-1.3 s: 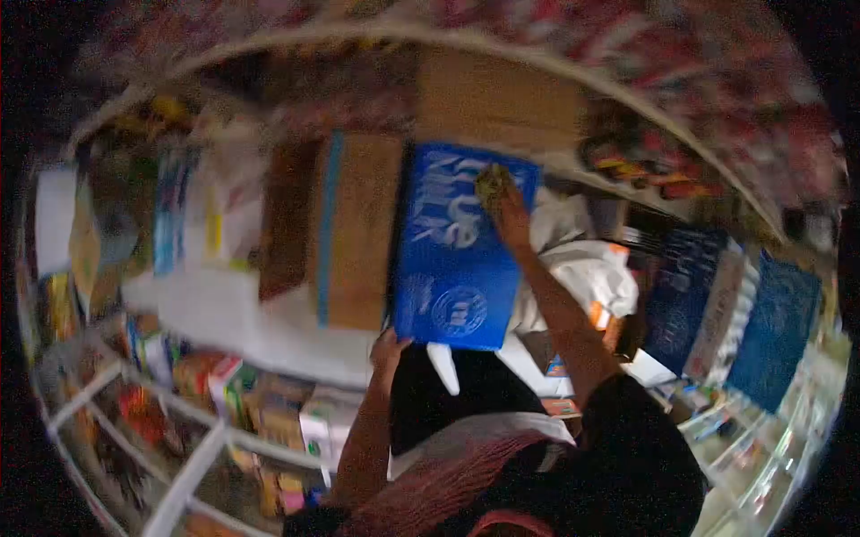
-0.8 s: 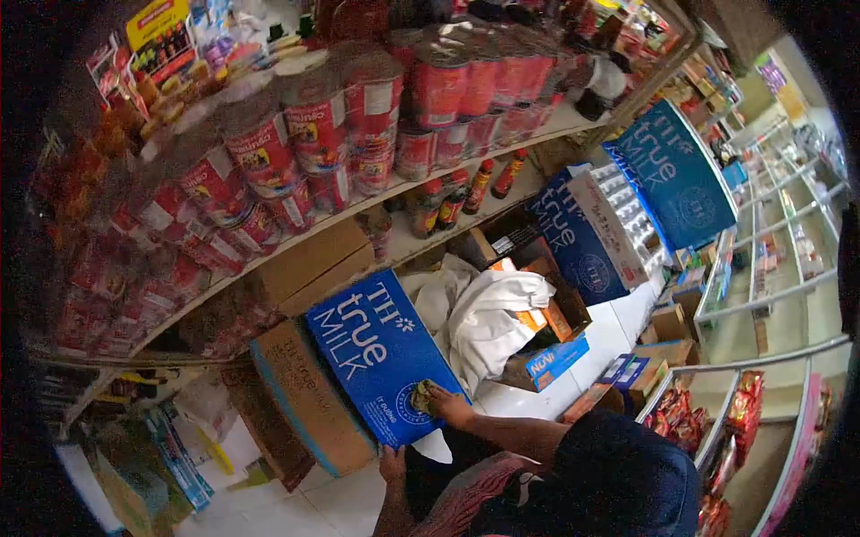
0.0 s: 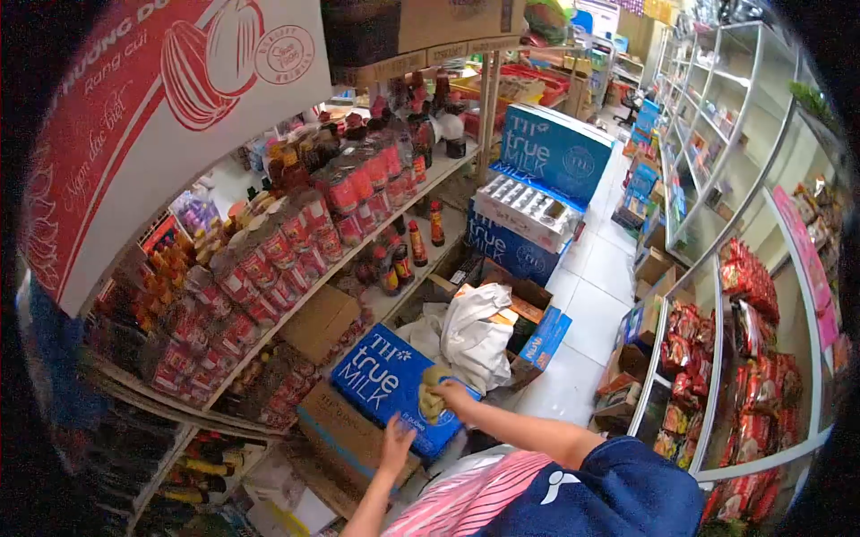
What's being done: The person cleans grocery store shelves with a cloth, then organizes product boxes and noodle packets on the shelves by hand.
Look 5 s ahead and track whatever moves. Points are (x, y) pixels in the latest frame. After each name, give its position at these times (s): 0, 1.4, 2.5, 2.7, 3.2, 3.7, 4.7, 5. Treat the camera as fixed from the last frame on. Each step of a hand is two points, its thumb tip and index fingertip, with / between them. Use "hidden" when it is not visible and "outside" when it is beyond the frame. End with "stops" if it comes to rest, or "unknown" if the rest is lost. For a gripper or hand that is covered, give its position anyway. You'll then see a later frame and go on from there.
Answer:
olive-yellow cleaning cloth: (431, 393) (641, 313) (613, 145) (614, 113) (561, 119) (544, 108) (505, 101) (501, 135)
teal and white TH true MILK carton: (554, 154) (554, 154) (554, 154) (554, 154) (551, 144) (557, 140) (568, 131) (566, 131)
left hand: (415, 434)/(398, 413) (634, 294)/(631, 284) (611, 149)/(610, 137) (613, 117)/(614, 106) (559, 120)/(558, 117) (546, 109)/(543, 110) (510, 101)/(503, 98) (505, 140)/(494, 136)
right hand: (428, 388)/(429, 391) (648, 327)/(641, 325) (641, 162)/(635, 153) (626, 142)/(623, 135) (610, 147)/(605, 141) (612, 146)/(605, 140) (605, 139)/(606, 139) (604, 141)/(604, 140)

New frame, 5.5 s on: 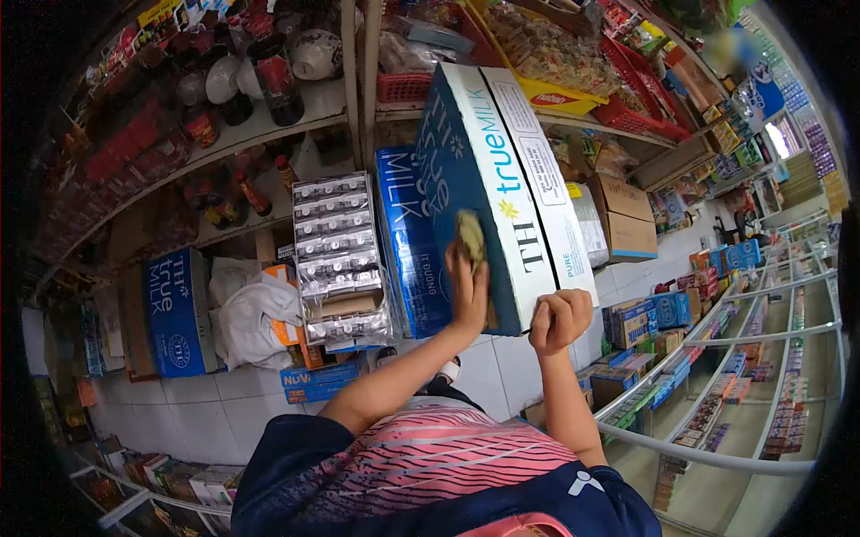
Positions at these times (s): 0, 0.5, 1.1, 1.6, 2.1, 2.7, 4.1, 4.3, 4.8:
olive-yellow cleaning cloth: (469, 236) (430, 230) (392, 146) (429, 246) (569, 340) (525, 253) hidden (530, 322) (412, 439)
teal and white TH true MILK carton: (500, 199) (492, 194) (502, 179) (546, 212) (633, 239) (573, 206) (502, 200) (502, 199) (478, 207)
left hand: (485, 265)/(462, 238) (426, 245)/(431, 226) (393, 150)/(391, 142) (431, 250)/(428, 243) (565, 358)/(564, 352) (587, 287)/(581, 280) (578, 292)/(574, 282) (584, 297)/(581, 291) (419, 446)/(380, 440)
right hand: (541, 304)/(544, 300) (544, 303)/(547, 299) (544, 306)/(545, 298) (551, 322)/(549, 320) (611, 386)/(621, 348) (526, 268)/(523, 249) (516, 257)/(505, 240) (538, 326)/(527, 318) (429, 436)/(400, 434)

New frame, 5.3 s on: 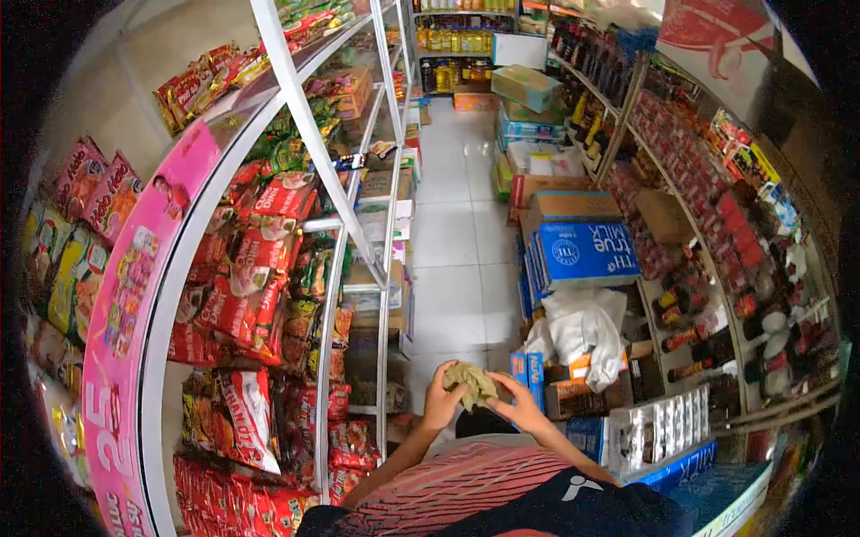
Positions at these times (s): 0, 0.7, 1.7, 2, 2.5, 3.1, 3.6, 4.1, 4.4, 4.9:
olive-yellow cleaning cloth: (470, 383) (518, 203) (410, 87) (391, 78) (374, 90) (375, 91) (380, 84) (376, 93) (371, 99) (448, 129)
left hand: (464, 382)/(457, 362) (525, 208)/(521, 210) (392, 125)/(390, 123) (341, 139)/(331, 137) (364, 124)/(349, 130) (370, 121)/(351, 131) (378, 112)/(371, 116) (389, 107)/(376, 98) (382, 105)/(373, 106) (503, 140)/(503, 146)
right hand: (487, 402)/(487, 374) (515, 216)/(520, 198) (414, 87)/(411, 85) (395, 80)/(389, 77) (380, 93)/(371, 88) (380, 91)/(372, 90) (380, 88)/(375, 87) (380, 93)/(370, 89) (376, 99)/(368, 98) (447, 127)/(443, 133)

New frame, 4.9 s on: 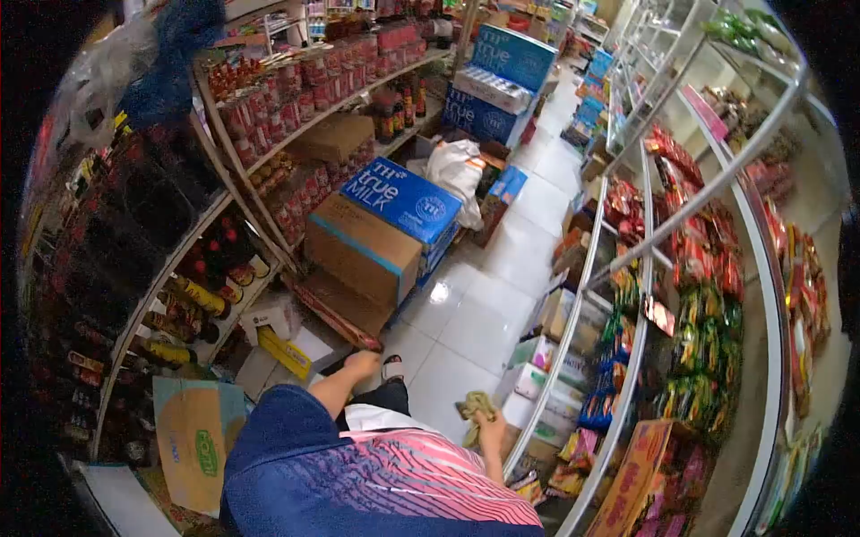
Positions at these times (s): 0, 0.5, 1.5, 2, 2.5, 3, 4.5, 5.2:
olive-yellow cleaning cloth: (476, 411) (453, 321) (442, 188) (433, 208) (420, 215) (422, 184) (392, 176) (377, 159)
left hand: (378, 363)/(380, 361) (358, 333)/(359, 335) (416, 219)/(414, 219) (403, 226)/(402, 226) (410, 232)/(398, 222) (415, 238)/(394, 220) (401, 228)/(377, 220) (398, 230)/(374, 214)
right hand: (480, 411)/(488, 404) (454, 313)/(460, 305) (444, 187)/(439, 183) (435, 220)/(427, 220) (420, 232)/(409, 220) (422, 191)/(419, 182) (393, 181)/(391, 170) (376, 167)/(377, 156)

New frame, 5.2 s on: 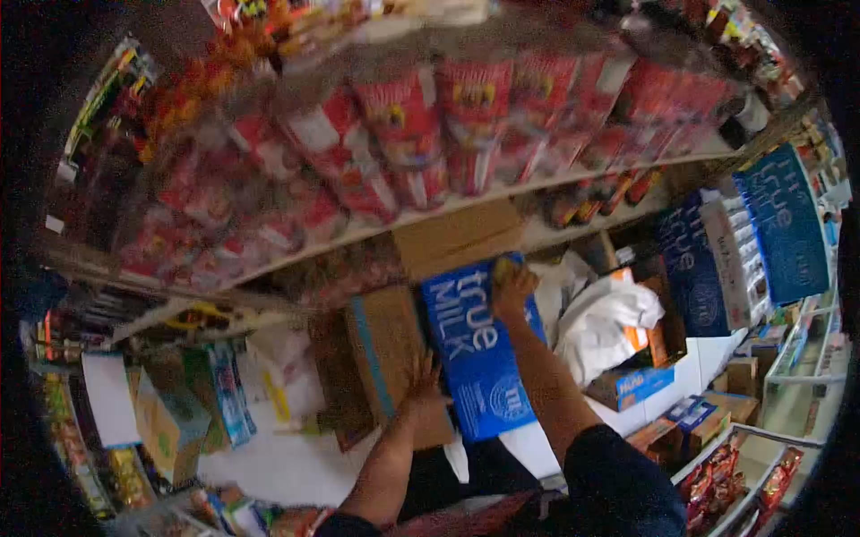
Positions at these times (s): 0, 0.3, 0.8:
olive-yellow cleaning cloth: (505, 271) (442, 337) (437, 297)
right hand: (494, 285)/(510, 266) (450, 341)/(449, 327) (452, 309)/(446, 293)

